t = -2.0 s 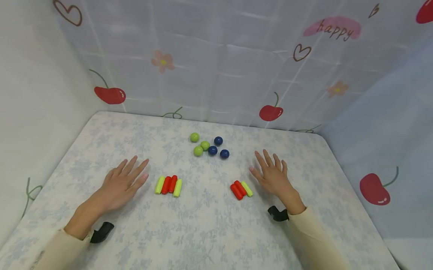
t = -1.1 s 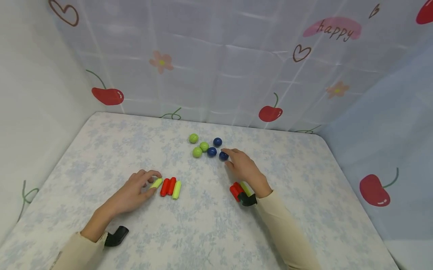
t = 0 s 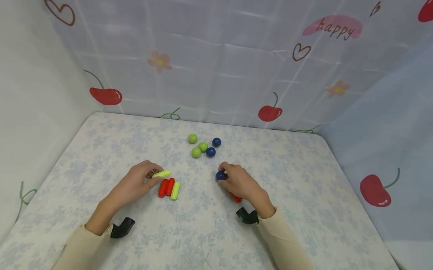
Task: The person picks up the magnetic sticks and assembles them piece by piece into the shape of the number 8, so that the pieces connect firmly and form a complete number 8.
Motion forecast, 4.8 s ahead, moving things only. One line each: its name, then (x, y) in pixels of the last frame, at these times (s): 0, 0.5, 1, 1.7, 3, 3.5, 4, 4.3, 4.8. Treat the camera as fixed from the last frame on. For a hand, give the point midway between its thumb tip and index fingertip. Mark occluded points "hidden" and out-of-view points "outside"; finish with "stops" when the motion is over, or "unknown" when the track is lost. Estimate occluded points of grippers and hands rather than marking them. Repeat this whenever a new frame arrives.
yellow-green magnetic stick: (162, 174) (189, 174) (203, 178) stops
green magnetic ball: (196, 152) (196, 152) (196, 152) (196, 152) (197, 153) (193, 159) (192, 170) (192, 174) (192, 176)
left hand: (163, 177) (191, 176) (205, 179) (206, 178) (198, 153) (199, 160) (197, 171) (196, 175) (186, 180)

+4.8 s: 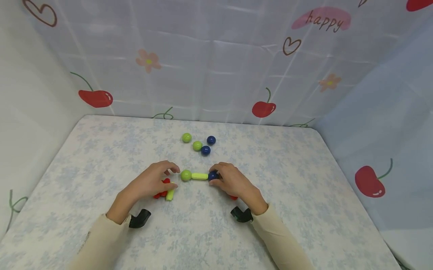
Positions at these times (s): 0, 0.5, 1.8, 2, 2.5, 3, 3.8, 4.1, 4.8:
yellow-green magnetic stick: (170, 194) (171, 191) (179, 191) stops
blue magnetic ball: (206, 150) (206, 150) (206, 150) (206, 150) (206, 150) (206, 150) (206, 150) (206, 150) (212, 157)
left hand: (180, 180) (175, 194) (184, 191) (185, 192) (187, 192) (188, 189) stops
right hand: (211, 177) (211, 178) (210, 178) (210, 178) (211, 178) (211, 177) (212, 165) (208, 154) (211, 160)

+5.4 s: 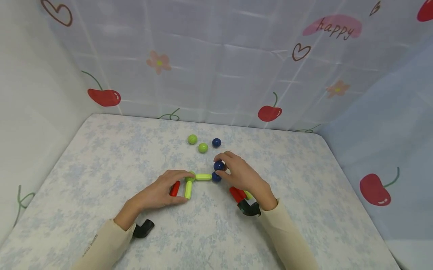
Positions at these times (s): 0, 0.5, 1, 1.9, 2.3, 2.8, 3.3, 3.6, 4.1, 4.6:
blue magnetic ball: (219, 167) (204, 188) (194, 200) (190, 206) stops
right hand: (217, 168) (202, 189) (192, 204) (188, 208) (188, 208) (192, 205) (220, 192) (234, 187) (244, 187) (244, 188)

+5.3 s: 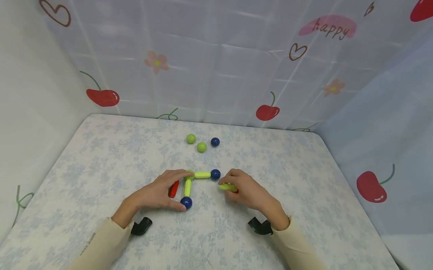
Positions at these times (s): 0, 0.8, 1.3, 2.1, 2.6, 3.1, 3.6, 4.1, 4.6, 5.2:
yellow-green magnetic stick: (228, 187) (201, 201) stops
green magnetic ball: (202, 147) (202, 147) (202, 147) (202, 147) (202, 147) (201, 147) (205, 152) (212, 155) (219, 171) (218, 197)
right hand: (225, 189) (199, 203) (198, 204) (213, 170) (217, 149) (205, 147) (205, 153) (211, 156) (218, 173) (216, 199)

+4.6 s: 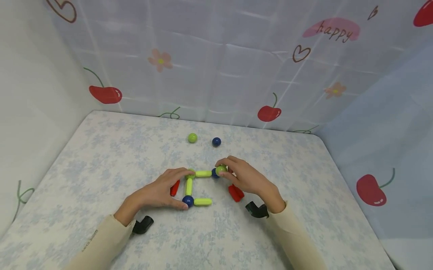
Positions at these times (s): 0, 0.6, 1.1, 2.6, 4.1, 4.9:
blue magnetic ball: (188, 201) (188, 201) (188, 201) (188, 201) (188, 201) (187, 192)
yellow-green magnetic stick: (203, 202) (203, 202) (203, 202) (203, 202) (203, 202) (202, 193)
green magnetic ball: (221, 170) (219, 197) (216, 200) (217, 199) (217, 199) (216, 193)
red magnetic stick: (234, 194) (234, 194) (234, 194) (219, 182) (216, 184) (216, 180)
right hand: (220, 172) (218, 198) (220, 194) (218, 179) (218, 175) (217, 179)

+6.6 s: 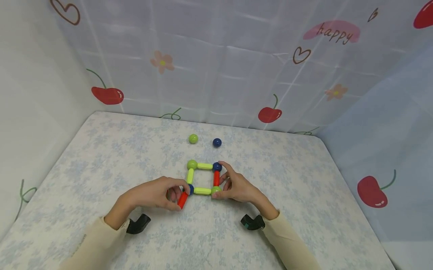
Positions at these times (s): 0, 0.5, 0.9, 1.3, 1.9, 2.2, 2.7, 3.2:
green magnetic ball: (194, 139) (194, 139) (194, 139) (194, 139) (193, 139) (193, 143) (188, 156) (174, 205)
left hand: (186, 203) (189, 207) (192, 176) (195, 140) (195, 138) (197, 144) (193, 156) (180, 206)

